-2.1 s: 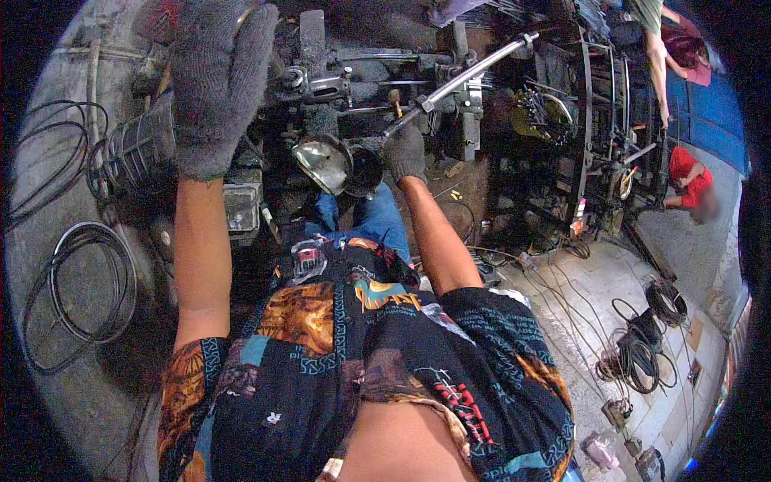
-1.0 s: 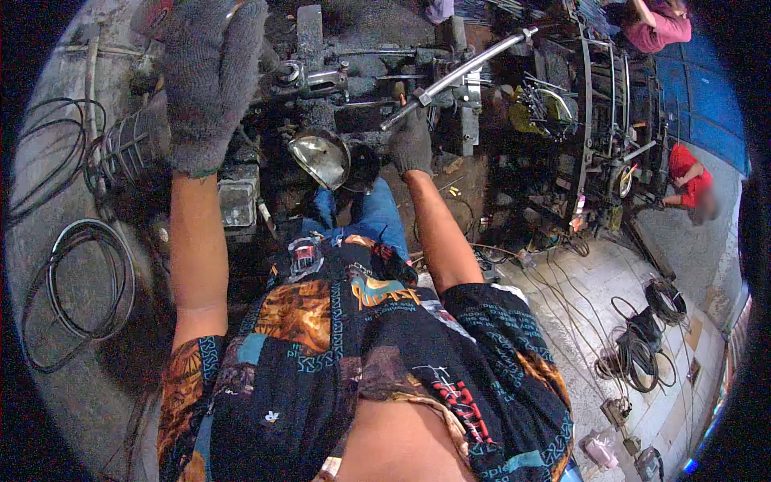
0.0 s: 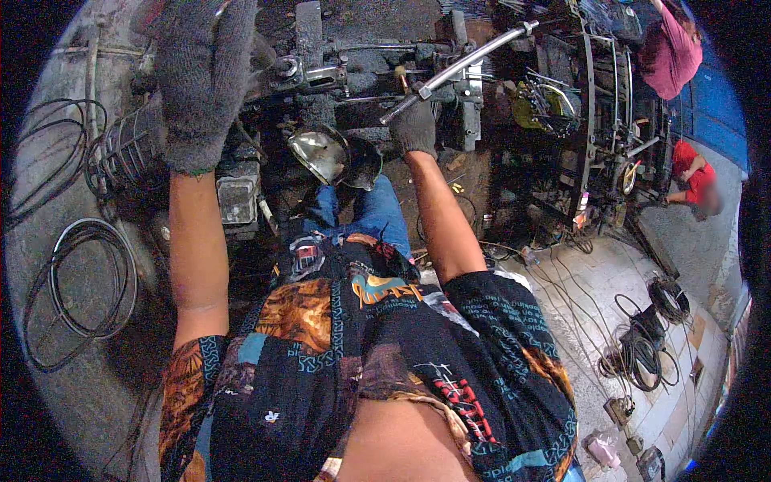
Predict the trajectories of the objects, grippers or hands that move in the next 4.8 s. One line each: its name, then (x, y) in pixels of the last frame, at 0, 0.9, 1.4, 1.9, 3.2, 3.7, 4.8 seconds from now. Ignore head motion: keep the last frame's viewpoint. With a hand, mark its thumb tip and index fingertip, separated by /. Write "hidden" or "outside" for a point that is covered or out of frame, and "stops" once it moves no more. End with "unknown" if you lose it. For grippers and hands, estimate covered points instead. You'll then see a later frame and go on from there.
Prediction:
small brush with red-tipped wooden handle: (406, 88) (407, 94) (411, 84) (404, 101) (409, 87) (344, 118) (319, 158)
gear lever with round brown knob: (210, 22) (213, 19) (211, 21) (210, 19) (207, 26) (202, 29) (237, 29)
left hand: (242, 8)/outside (249, 4)/outside (244, 9)/outside (248, 6)/outside (227, 15)/outside (224, 19)/outside (220, 134)/(197, 118)
right hand: (400, 99)/(403, 97) (397, 112)/(402, 108) (400, 106)/(405, 104) (402, 112)/(410, 104) (403, 114)/(409, 91) (354, 137)/(354, 130) (419, 128)/(420, 121)

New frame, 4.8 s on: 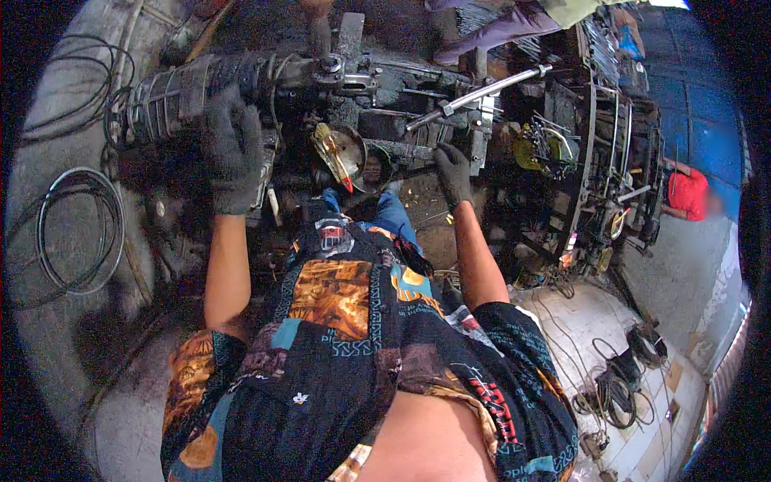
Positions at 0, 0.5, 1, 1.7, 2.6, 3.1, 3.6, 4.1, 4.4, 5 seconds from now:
left hand: (254, 110)/(234, 89) (275, 214)/(270, 218) (306, 199)/(298, 185) (300, 249)/(300, 247) (289, 246)/(291, 245) (289, 246)/(284, 245) (290, 239)/(287, 235) (307, 191)/(303, 190) (302, 179)/(292, 174) (312, 124)/(305, 107)
right hand: (435, 150)/(436, 144) (471, 105)/(482, 99) (471, 111)/(477, 103) (443, 104)/(451, 102) (437, 107)/(442, 100) (441, 107)/(448, 99) (440, 112)/(445, 108) (441, 112)/(445, 103) (436, 111)/(443, 93) (529, 75)/(543, 70)

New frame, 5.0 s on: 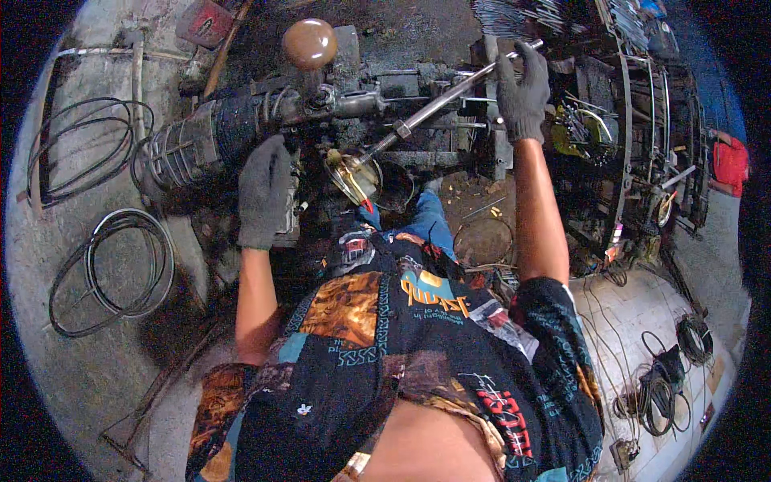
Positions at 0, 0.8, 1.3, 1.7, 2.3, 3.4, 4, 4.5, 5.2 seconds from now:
gear lever with round brown knob: (310, 45) (272, 59) (274, 62) (293, 48) (296, 46) (285, 54) stops
long steel handle bar with nuts: (451, 96) (434, 94) (425, 97) (435, 93) (435, 93) (430, 94) stops
left hand: (281, 157)/(276, 142) (260, 46)/(266, 28) (279, 53)/(281, 28) (295, 42)/(300, 16) (297, 36)/(302, 14) (290, 48)/(291, 18) stops
right hand: (507, 55)/(529, 44) (434, 49)/(440, 40) (433, 48)/(439, 44) (438, 47)/(443, 39) (438, 48)/(443, 40) (433, 49)/(438, 42) stops

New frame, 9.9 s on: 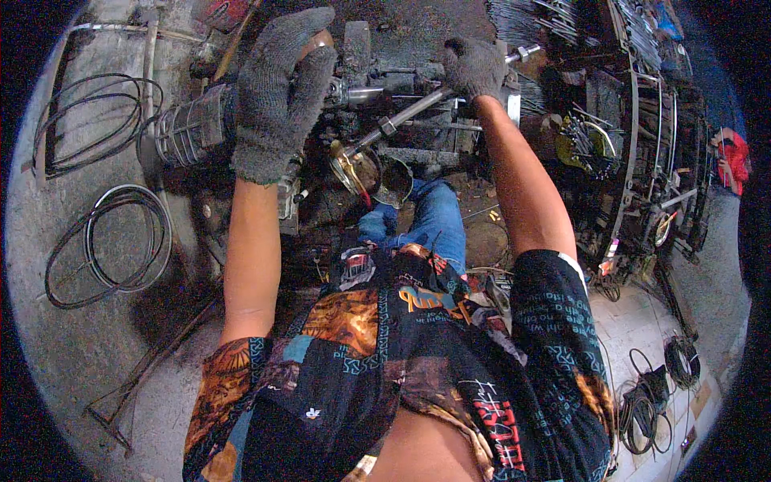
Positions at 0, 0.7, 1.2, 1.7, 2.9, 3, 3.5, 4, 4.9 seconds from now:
gear lever with round brown knob: (310, 48) (307, 46) (308, 46) (305, 46) (304, 45) (304, 45) (306, 45) (302, 46) (281, 47)
left hand: (319, 45)/(324, 18) (312, 46)/(316, 22) (317, 45)/(318, 18) (313, 43)/(316, 17) (314, 41)/(316, 14) (314, 44)/(316, 17) (310, 43)/(313, 18) (309, 44)/(311, 17) (300, 27)/(295, 20)

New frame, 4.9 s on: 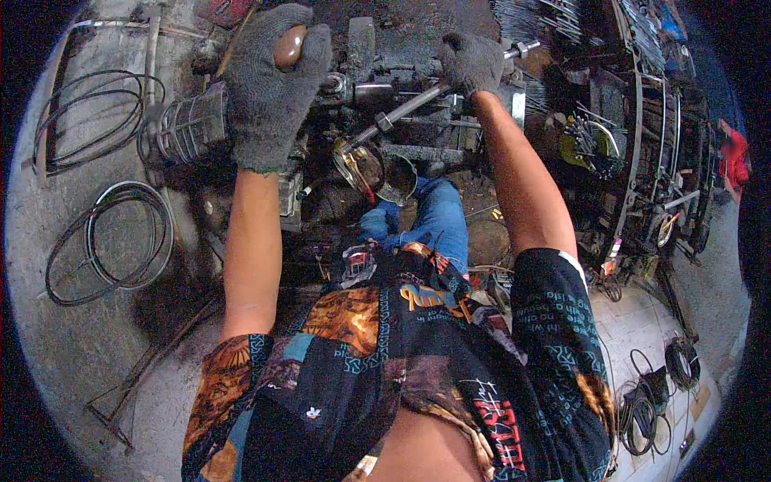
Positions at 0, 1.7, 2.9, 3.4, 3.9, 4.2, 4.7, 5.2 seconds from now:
gear lever with round brown knob: (287, 46) (343, 188) (344, 182) (342, 182) (340, 183) (338, 183) (339, 178) (351, 176)
long steel handle bar with nuts: (436, 90) (437, 95) (442, 91) (442, 91) (443, 91) (444, 90) (446, 88) (454, 89)
left hand: (307, 26)/(302, 18) (340, 189)/(347, 179) (356, 170)/(362, 158) (353, 175)/(358, 161) unknown
right hand: (439, 46)/(446, 40) (438, 55)/(445, 50) (444, 53)/(450, 48) (443, 52)/(449, 48) (444, 53)/(449, 48) (445, 53)/(451, 49) (445, 53)/(453, 48) (454, 53)/(460, 48)

